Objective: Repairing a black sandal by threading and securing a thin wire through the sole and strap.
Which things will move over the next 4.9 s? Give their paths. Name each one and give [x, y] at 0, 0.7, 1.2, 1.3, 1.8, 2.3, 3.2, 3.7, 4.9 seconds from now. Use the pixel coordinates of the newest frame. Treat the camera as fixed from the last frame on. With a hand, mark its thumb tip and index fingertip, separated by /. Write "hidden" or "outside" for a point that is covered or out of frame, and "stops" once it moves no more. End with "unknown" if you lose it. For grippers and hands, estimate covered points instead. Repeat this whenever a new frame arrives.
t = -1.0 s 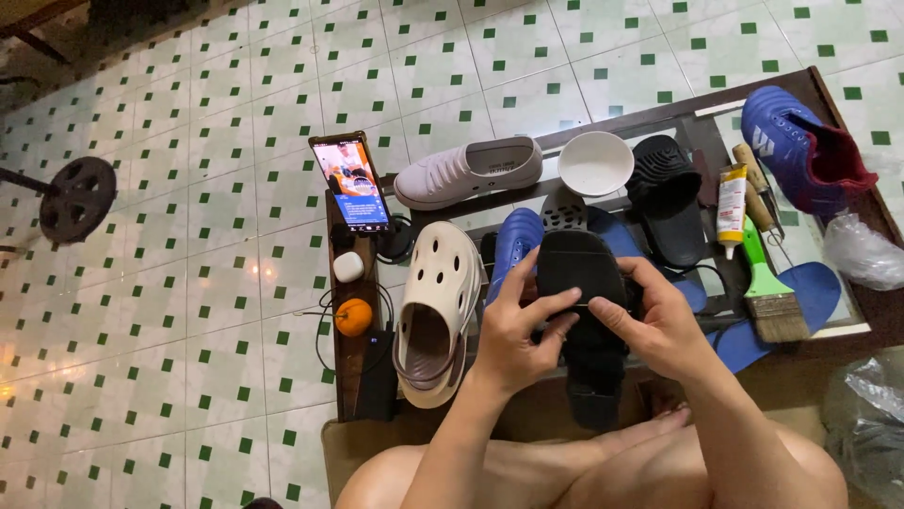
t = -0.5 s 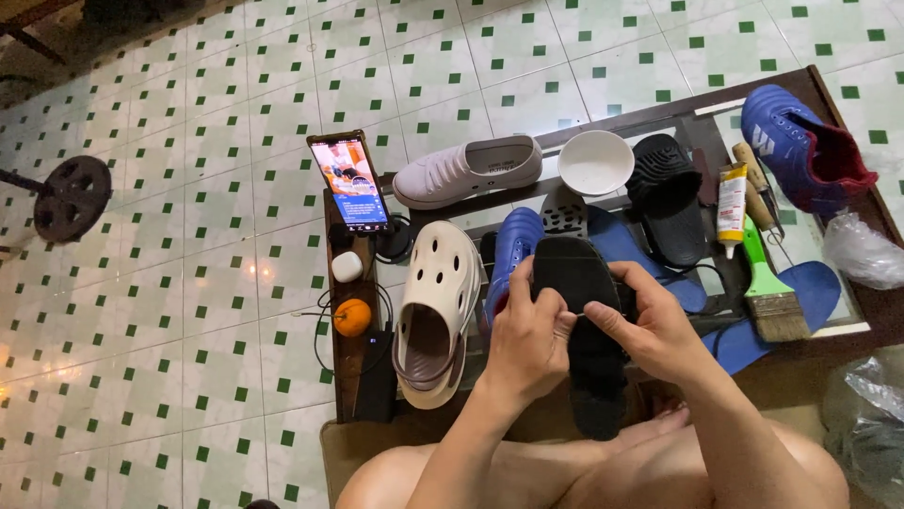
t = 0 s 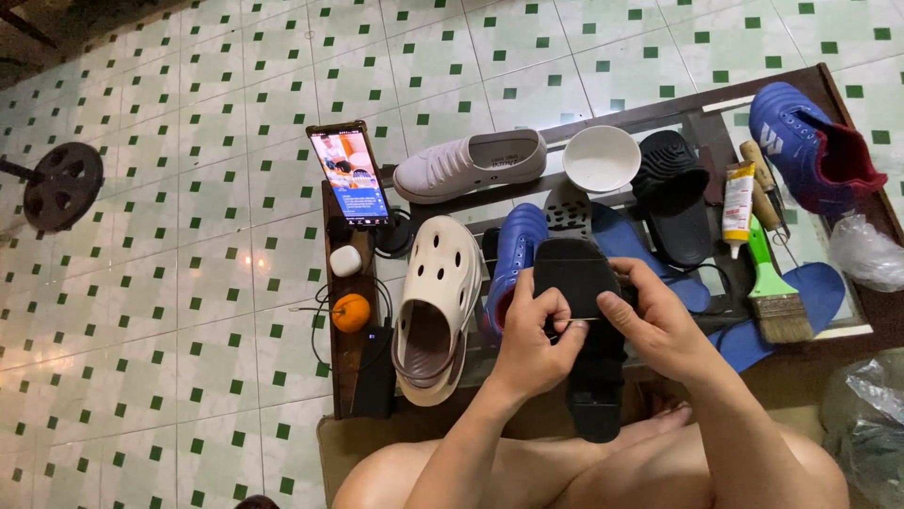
black sandal sole: [585, 336] [571, 347] [550, 325] [545, 323] [550, 328] [566, 334] [564, 344] [571, 338] [567, 325]
thin yellowish wire: [581, 321] [572, 329] [559, 304] [553, 299] [549, 301] [570, 313] [568, 330] [584, 324] [568, 301]
black cord: hidden [600, 320] [640, 319] [626, 346] [584, 304] [596, 316] [593, 326] [642, 308] [601, 297]
left hand: [580, 327]/[555, 337] [593, 309]/[545, 344] [553, 282]/[524, 316] [544, 275]/[516, 311] [547, 277]/[514, 317] [571, 296]/[536, 329] [578, 312]/[539, 343] [576, 309]/[540, 332] [592, 325]/[542, 314]
right hand: [606, 299]/[593, 269] [593, 327]/[599, 321] [747, 368]/[723, 371] [739, 442]/[715, 447] [583, 313]/[577, 291] [591, 304]/[593, 303] [581, 333]/[587, 322] [676, 327]/[665, 324] [599, 306]/[597, 284]

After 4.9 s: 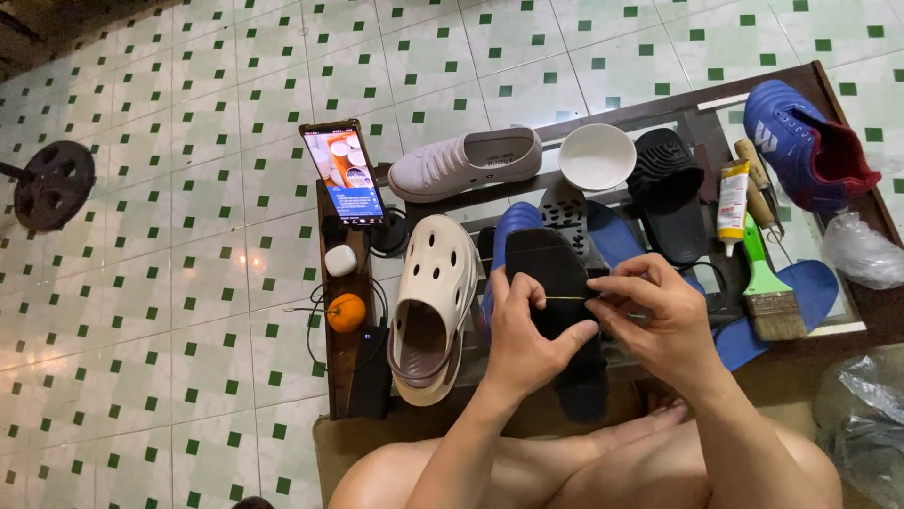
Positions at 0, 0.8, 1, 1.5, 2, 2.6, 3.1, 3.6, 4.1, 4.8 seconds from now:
black sandal sole: [562, 322] [560, 329] [561, 332] [560, 337] [540, 326] [514, 311] [549, 330] [561, 309] [553, 339] [544, 338]
thin yellowish wire: [564, 298] [563, 302] [563, 308] [577, 318] [543, 292] [513, 273] [561, 297] [561, 289] [558, 304] hidden
black cord: [596, 294] [596, 295] [590, 298] [597, 316] [626, 294] [555, 316] hidden hidden hidden hidden
left hand: [588, 323]/[537, 311] [562, 305]/[534, 319] [570, 295]/[531, 328] [582, 303]/[534, 332] [535, 273]/[504, 315] [497, 260]/[475, 300] [539, 294]/[510, 288] [550, 329]/[525, 284] [536, 342]/[561, 319] [532, 319]/[539, 294]
right hand: [594, 303]/[592, 281] [601, 305]/[595, 288] [594, 306]/[590, 287] [602, 316]/[599, 318] [700, 321]/[702, 290] [728, 359]/[695, 351] [576, 325]/[556, 312] [586, 327]/[582, 326] [607, 339]/[593, 306] [566, 325]/[558, 298]

